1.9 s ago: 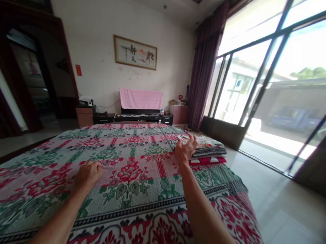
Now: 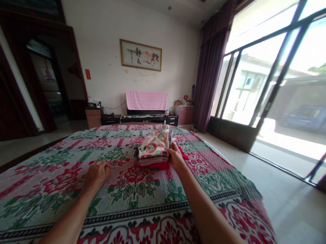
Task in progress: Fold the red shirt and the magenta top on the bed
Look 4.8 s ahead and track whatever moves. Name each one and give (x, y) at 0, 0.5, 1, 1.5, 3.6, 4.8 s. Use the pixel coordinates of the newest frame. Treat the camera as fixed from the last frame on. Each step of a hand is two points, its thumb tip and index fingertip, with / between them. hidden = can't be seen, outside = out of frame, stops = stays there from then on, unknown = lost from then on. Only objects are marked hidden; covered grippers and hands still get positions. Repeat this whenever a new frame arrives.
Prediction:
white garment with colorful print: (154, 143) (137, 157) (133, 159) (128, 155) (98, 170) (88, 128)
black and white striped sweater: (140, 155) (128, 177) (136, 152) stops
pale pink garment: (152, 161) (150, 170) hidden hidden (158, 162) (158, 162)
magenta top with yellow trim: (155, 165) (159, 169) (161, 167) (163, 164) stops
red shirt: (178, 155) (172, 152) stops
left hand: (106, 167)/(108, 168) (113, 163)/(115, 162) (126, 158)/(125, 161) (122, 159)/(123, 162) (85, 144)/(85, 146) (82, 116)/(84, 114)
right hand: (167, 148)/(168, 141) (157, 150)/(154, 149) (147, 157)/(143, 156) (131, 167)/(130, 164) (137, 158)/(134, 157) (138, 161)/(134, 159)

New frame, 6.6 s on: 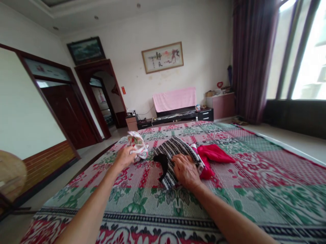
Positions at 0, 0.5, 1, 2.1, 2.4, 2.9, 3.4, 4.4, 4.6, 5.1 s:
white garment with colorful print: (137, 146) (137, 156) (136, 157) (125, 180) (129, 163) (111, 144) (107, 150) (97, 163) stops
left hand: (135, 155)/(137, 153) (140, 165)/(134, 163) (136, 166)/(136, 168) (127, 157)/(128, 160) (122, 135)/(123, 134) (102, 153)/(103, 152) unknown
right hand: (176, 164)/(171, 162) (176, 164)/(171, 162) (176, 163)/(172, 162) (169, 168)/(166, 165) (169, 168)/(165, 165) (170, 167)/(166, 166) (170, 167)/(165, 165) (171, 167)/(168, 162) (172, 165)/(170, 165) (172, 156)/(170, 156)

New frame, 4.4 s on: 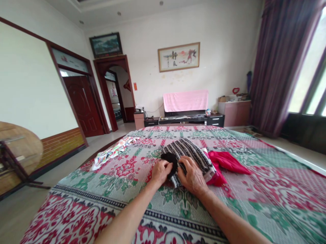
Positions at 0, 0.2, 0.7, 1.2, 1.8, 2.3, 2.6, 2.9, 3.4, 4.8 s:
black and white striped sweater: (184, 155) (184, 155) (184, 154) (178, 157) (177, 155) (174, 163) (169, 161) (167, 159) (168, 163) (145, 132)
left hand: (171, 162)/(171, 167) (171, 165)/(172, 167) (163, 161)/(163, 154) (157, 157)/(161, 155) (150, 143)/(153, 142) (164, 159)/(166, 155) (158, 142)/(158, 146) (149, 135)/(150, 134) (154, 148)/(161, 145) (117, 85)/(120, 84)
right hand: (180, 168)/(178, 162) (181, 166)/(179, 165) (185, 156)/(182, 156) (188, 155)/(186, 158) (174, 165)/(176, 165) (188, 153)/(184, 147) (187, 156)/(181, 150) (182, 151)/(178, 148) (188, 146)/(181, 142) (187, 168)/(183, 166)

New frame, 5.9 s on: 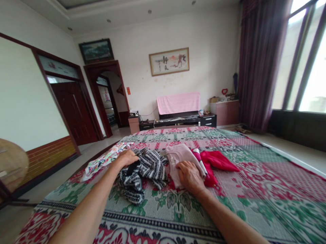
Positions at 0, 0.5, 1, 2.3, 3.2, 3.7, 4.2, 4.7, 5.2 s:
black and white striped sweater: (143, 172) (138, 170) (113, 197) (107, 151) (102, 155) (97, 159) stops
left hand: (138, 160)/(133, 163) (132, 165)/(133, 165) (130, 173)/(136, 174) (86, 165)/(90, 160) (86, 176)/(90, 170) (110, 167)/(114, 166) (150, 170)/(154, 170) (150, 170)/(154, 170) (154, 167)/(153, 157)
right hand: (181, 170)/(176, 169) (180, 169)/(176, 169) (181, 169)/(176, 169) (181, 169)/(177, 170) (181, 169)/(176, 169) (181, 169)/(176, 169) (181, 169)/(176, 169) (171, 173)/(172, 172) (169, 163)/(170, 172)

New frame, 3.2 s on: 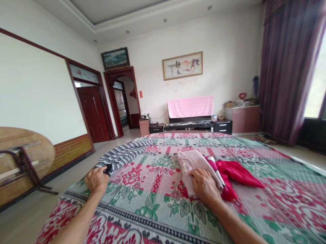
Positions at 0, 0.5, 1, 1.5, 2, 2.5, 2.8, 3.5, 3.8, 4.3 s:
pale pink garment: (193, 165) (193, 165) (193, 165) (195, 166) (191, 164) (181, 168) (180, 169) (176, 175) (176, 177) (170, 173)
left hand: (103, 173)/(105, 168) (124, 167)/(127, 167) (161, 174)/(165, 175) (161, 175)/(165, 175) (166, 172)/(165, 161) (167, 168)/(171, 164) (158, 158)/(164, 154) (161, 152)/(163, 155) (165, 162)/(166, 162) (155, 145)/(155, 142)
right hand: (194, 177)/(189, 177) (195, 177)/(189, 177) (194, 177)/(189, 177) (184, 180)/(185, 179) (183, 169)/(183, 179) (183, 165)/(181, 175) (188, 160)/(189, 168) (199, 172)/(196, 171) (200, 166)/(197, 166) (194, 170)/(181, 158)

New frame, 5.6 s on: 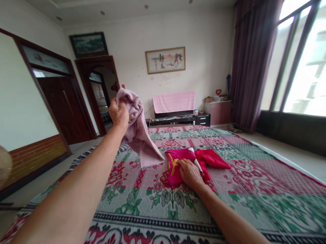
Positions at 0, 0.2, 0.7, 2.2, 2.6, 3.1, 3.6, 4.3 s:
pale pink garment: (139, 130) (137, 146) (133, 146) hidden (107, 151) (101, 154) stops
left hand: (127, 105)/(127, 102) (135, 119)/(138, 117) (124, 128)/(127, 125) unknown
right hand: (182, 166)/(176, 164) (181, 167)/(176, 165) (183, 165)/(178, 164) (182, 166)/(178, 166) (182, 166)/(177, 167) (181, 166)/(177, 167) (169, 173)/(173, 169) (171, 165)/(171, 172)

